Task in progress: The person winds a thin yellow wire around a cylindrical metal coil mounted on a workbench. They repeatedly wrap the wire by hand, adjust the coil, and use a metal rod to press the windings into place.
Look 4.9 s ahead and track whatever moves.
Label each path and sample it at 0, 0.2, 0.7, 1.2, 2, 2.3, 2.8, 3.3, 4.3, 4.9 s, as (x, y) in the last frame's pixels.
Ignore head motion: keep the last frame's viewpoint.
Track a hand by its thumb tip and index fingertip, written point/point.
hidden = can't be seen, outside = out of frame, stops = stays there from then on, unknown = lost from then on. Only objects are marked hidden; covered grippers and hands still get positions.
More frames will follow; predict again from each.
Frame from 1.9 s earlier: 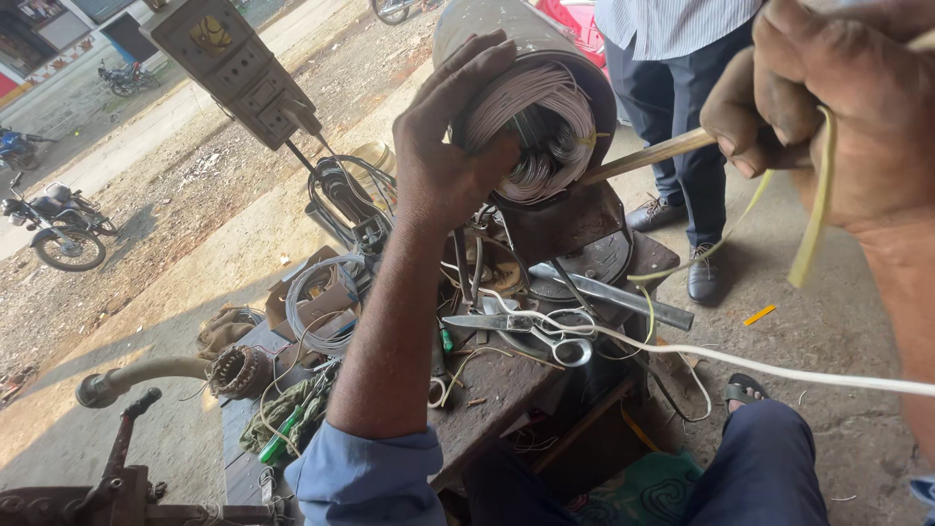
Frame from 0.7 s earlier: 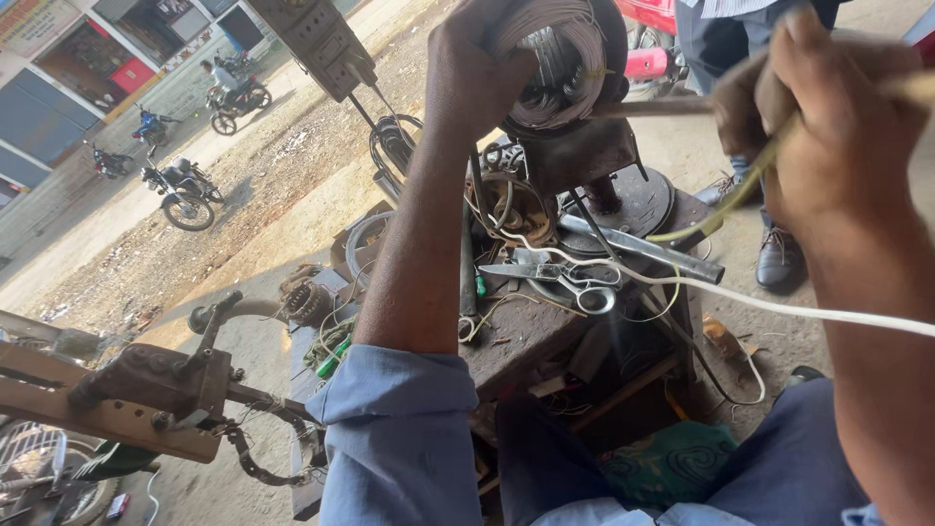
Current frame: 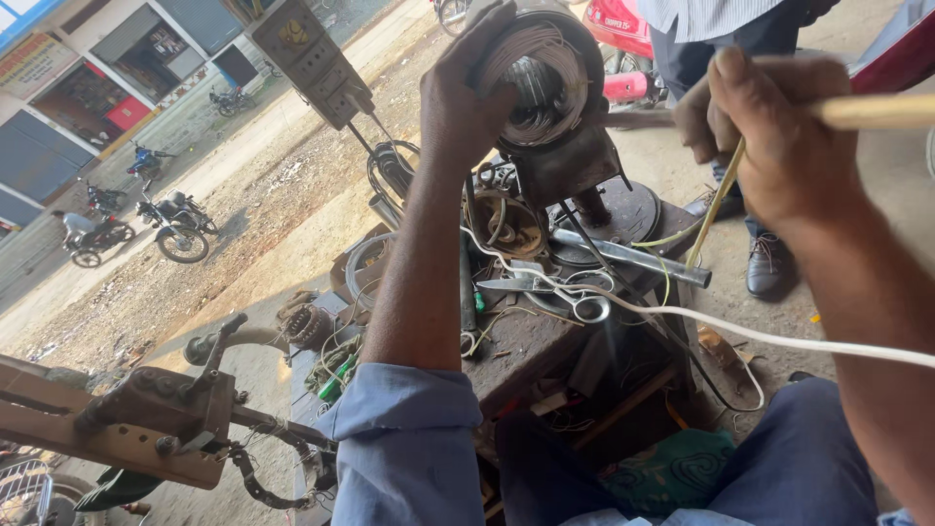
long wooden stick: (833, 113) (783, 137) (748, 82) (763, 150) (743, 203) (726, 139) (699, 58) (716, 145) (707, 111) (733, 156)
thin yellow wire strip: (723, 190) (642, 206) (608, 177) (684, 195) (684, 232) (689, 197) (615, 113) (690, 196) (662, 95) (706, 201)
left hand: (512, 83)/outside (515, 84)/outside (516, 85)/outside (515, 85)/outside (513, 77)/(502, 8) (514, 71)/(501, 17) (517, 69)/(501, 19) (522, 78)/(501, 37) (517, 70)/(497, 25) (518, 82)/(493, 17)
right hand: (725, 56)/(726, 146) (667, 81)/(669, 161) (616, 50)/(628, 126) (735, 83)/(719, 174) (746, 126)/(732, 206) (736, 83)/(744, 165) (619, 42)/(632, 105) (761, 86)/(758, 165) (720, 41)/(717, 106) (751, 68)/(728, 157)

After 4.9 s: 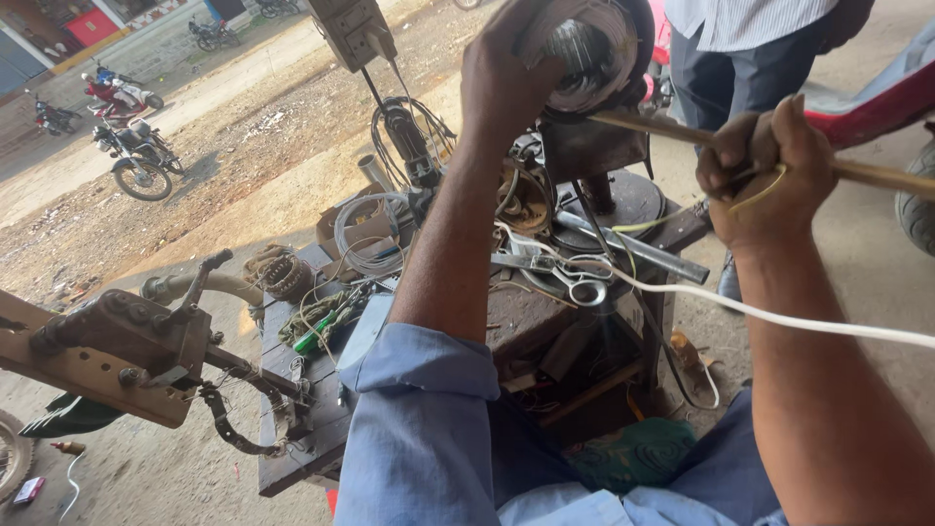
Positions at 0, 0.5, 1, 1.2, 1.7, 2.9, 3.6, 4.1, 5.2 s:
long wooden stick: (774, 156) (772, 89) (788, 134) (796, 67) (821, 44) (830, 61) (678, 23) (726, 11) (711, 16)
thin yellow wire strip: (738, 197) (736, 65) (767, 189) (746, 131) (787, 115) (788, 122) (667, 195) (685, 197) (690, 194)
left hand: (569, 45)/outside (567, 43)/outside (577, 40)/outside (577, 43)/outside (595, 62)/outside (603, 131)/(595, 21) (601, 101)/(579, 81) (586, 119)/(580, 72) (564, 134)/(575, 75)
right hand: (813, 68)/(768, 157) (793, 18)/(765, 84) (810, 62)/(785, 137) (787, 8)/(775, 90) outside/(802, 53) (744, 44)/(750, 62) (613, 78)/(628, 82) (625, 83)/(629, 82) (626, 87)/(635, 85)

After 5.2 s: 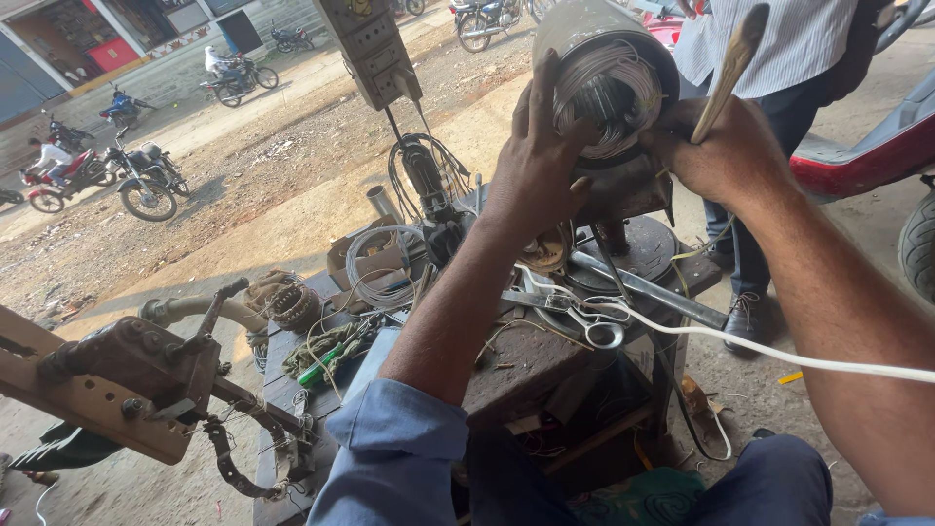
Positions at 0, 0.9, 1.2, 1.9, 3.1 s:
long wooden stick: (728, 76) (770, 301) (693, 361) (609, 344) (610, 315)
thin yellow wire strip: (709, 241) (780, 330) (663, 384) (638, 346) (665, 305)
left hand: (584, 180)/(597, 126) (447, 250)/(442, 246) (559, 366)/(552, 349) (508, 331)/(510, 315) (645, 390)/(637, 358)
right hand: (645, 138)/(653, 136) (803, 271)/(773, 283) (664, 334)/(649, 347) (697, 365)/(687, 364) (709, 342)/(714, 341)

